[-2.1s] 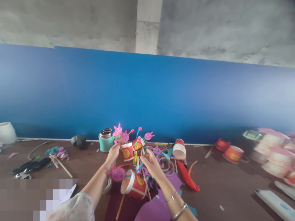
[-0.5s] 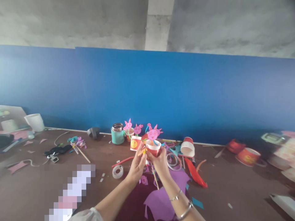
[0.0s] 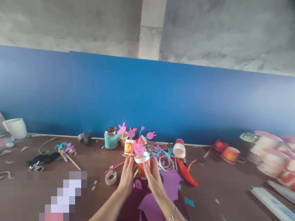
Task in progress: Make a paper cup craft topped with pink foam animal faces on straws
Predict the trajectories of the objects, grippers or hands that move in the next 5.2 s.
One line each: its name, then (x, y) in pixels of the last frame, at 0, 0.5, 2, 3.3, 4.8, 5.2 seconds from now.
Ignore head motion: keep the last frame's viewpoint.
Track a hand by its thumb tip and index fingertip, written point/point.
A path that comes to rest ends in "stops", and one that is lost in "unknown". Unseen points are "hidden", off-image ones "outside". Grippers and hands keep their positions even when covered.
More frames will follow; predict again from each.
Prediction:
red paper cup with pink animal face and straw arms: (142, 165) (144, 183) (143, 178) (147, 179) (136, 170) (133, 168)
left hand: (133, 157)/(136, 155) (138, 165)/(141, 162) (135, 163)/(142, 159) (143, 167)/(142, 167) (134, 156)/(134, 153) (128, 156)/(129, 154)
right hand: (146, 163)/(149, 153) (153, 161)/(148, 158) (151, 161)/(150, 163) (152, 160)/(148, 162) (152, 161)/(149, 156) (137, 183)/(137, 179)

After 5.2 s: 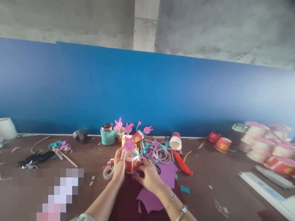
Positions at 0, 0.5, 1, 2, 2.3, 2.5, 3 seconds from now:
red paper cup with pink animal face and straw arms: (131, 162) (129, 156) (127, 154) (130, 154) stops
thin white tape roll: (162, 155) (162, 155) (162, 155) (161, 153) (149, 152) (146, 153) (143, 155)
left hand: (125, 150)/(126, 149) (132, 153)/(129, 149) (125, 153)/(111, 146) (143, 164)/(146, 163) (143, 164)/(145, 153) (143, 168)/(147, 155) (142, 163)/(144, 163)
right hand: (135, 176)/(135, 172) (141, 168)/(140, 172) (145, 159)/(145, 164) (160, 159)/(159, 159) (148, 158)/(146, 157) (149, 159)/(145, 155) (147, 163)/(143, 162)

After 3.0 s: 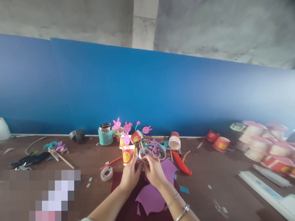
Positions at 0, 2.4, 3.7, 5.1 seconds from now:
thin white tape roll: (142, 155) (145, 160) hidden hidden
right hand: (146, 163)/(142, 162) (146, 164)/(142, 153) (145, 159)/(144, 155) (145, 160)/(142, 161)

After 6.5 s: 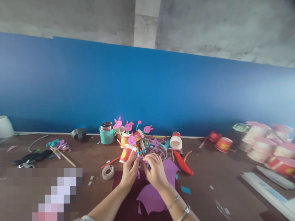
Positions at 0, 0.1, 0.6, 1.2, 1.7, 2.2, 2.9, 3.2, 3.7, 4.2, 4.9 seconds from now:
red paper cup with pink animal face and straw arms: (128, 153) (128, 153) (128, 153) (128, 153) (135, 155) (138, 157) (141, 158) (142, 159) (145, 162) stops
small pink foam cutout: (142, 159) (142, 158) (143, 159) (150, 154) (157, 144) stops
left hand: (139, 158)/(140, 165) (138, 157)/(140, 164) (141, 159)/(142, 164) (131, 154)/(119, 147) (137, 160)/(127, 148) (141, 163)/(132, 150) (143, 165)/(135, 151) (143, 167)/(138, 153) (144, 171)/(141, 155) stops
right hand: (145, 162)/(143, 162) (146, 160)/(144, 162) (146, 161)/(145, 164) (149, 155)/(150, 154) (158, 150)/(159, 150) (159, 149)/(160, 151) (159, 150)/(164, 149) (159, 150)/(163, 149) (157, 150)/(157, 148) stops

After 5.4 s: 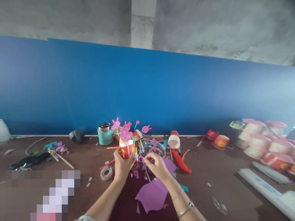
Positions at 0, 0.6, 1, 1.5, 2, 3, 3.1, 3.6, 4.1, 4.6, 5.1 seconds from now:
thin white tape roll: (157, 152) (157, 152) (157, 152) (146, 155) (145, 152) (145, 158) (145, 158) (147, 153) (156, 151) stops
small pink foam cutout: (136, 174) (140, 168) (144, 156) (140, 161) (139, 161) (140, 158) (140, 158) (137, 157) (139, 157) (138, 158) (141, 157)
left hand: (132, 153)/(121, 149) (129, 156)/(126, 155) (138, 156)/(142, 159) (142, 163)/(144, 154) (141, 162)/(143, 156) (140, 161)/(141, 164) (140, 161)/(141, 164) (138, 157)/(139, 160) (135, 156)/(141, 159) (132, 154)/(140, 153) (141, 158)/(141, 163)
right hand: (147, 159)/(145, 161) (140, 166)/(139, 169) (150, 158)/(145, 156) (150, 158)/(148, 160) (148, 157)/(146, 158) (145, 161)/(144, 165) (145, 162)/(144, 165) (149, 156)/(148, 160) (144, 158)/(143, 160) (141, 167)/(139, 161) (146, 157)/(147, 154)

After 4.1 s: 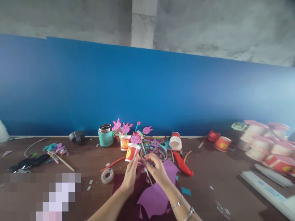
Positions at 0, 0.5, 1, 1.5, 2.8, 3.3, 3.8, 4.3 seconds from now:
left hand: (137, 158)/(143, 161) (133, 156)/(142, 155) (143, 160)/(142, 165) (142, 162)/(143, 165) (144, 163)/(143, 167) (144, 161)/(143, 167) (142, 161)/(142, 165) (142, 162)/(144, 164)
right hand: (145, 160)/(145, 162) (143, 169)/(141, 163) (148, 160)/(148, 156) (147, 162)/(144, 164) (144, 161)/(147, 168) (145, 159)/(147, 167) (147, 160)/(145, 161) (147, 161)/(143, 162)

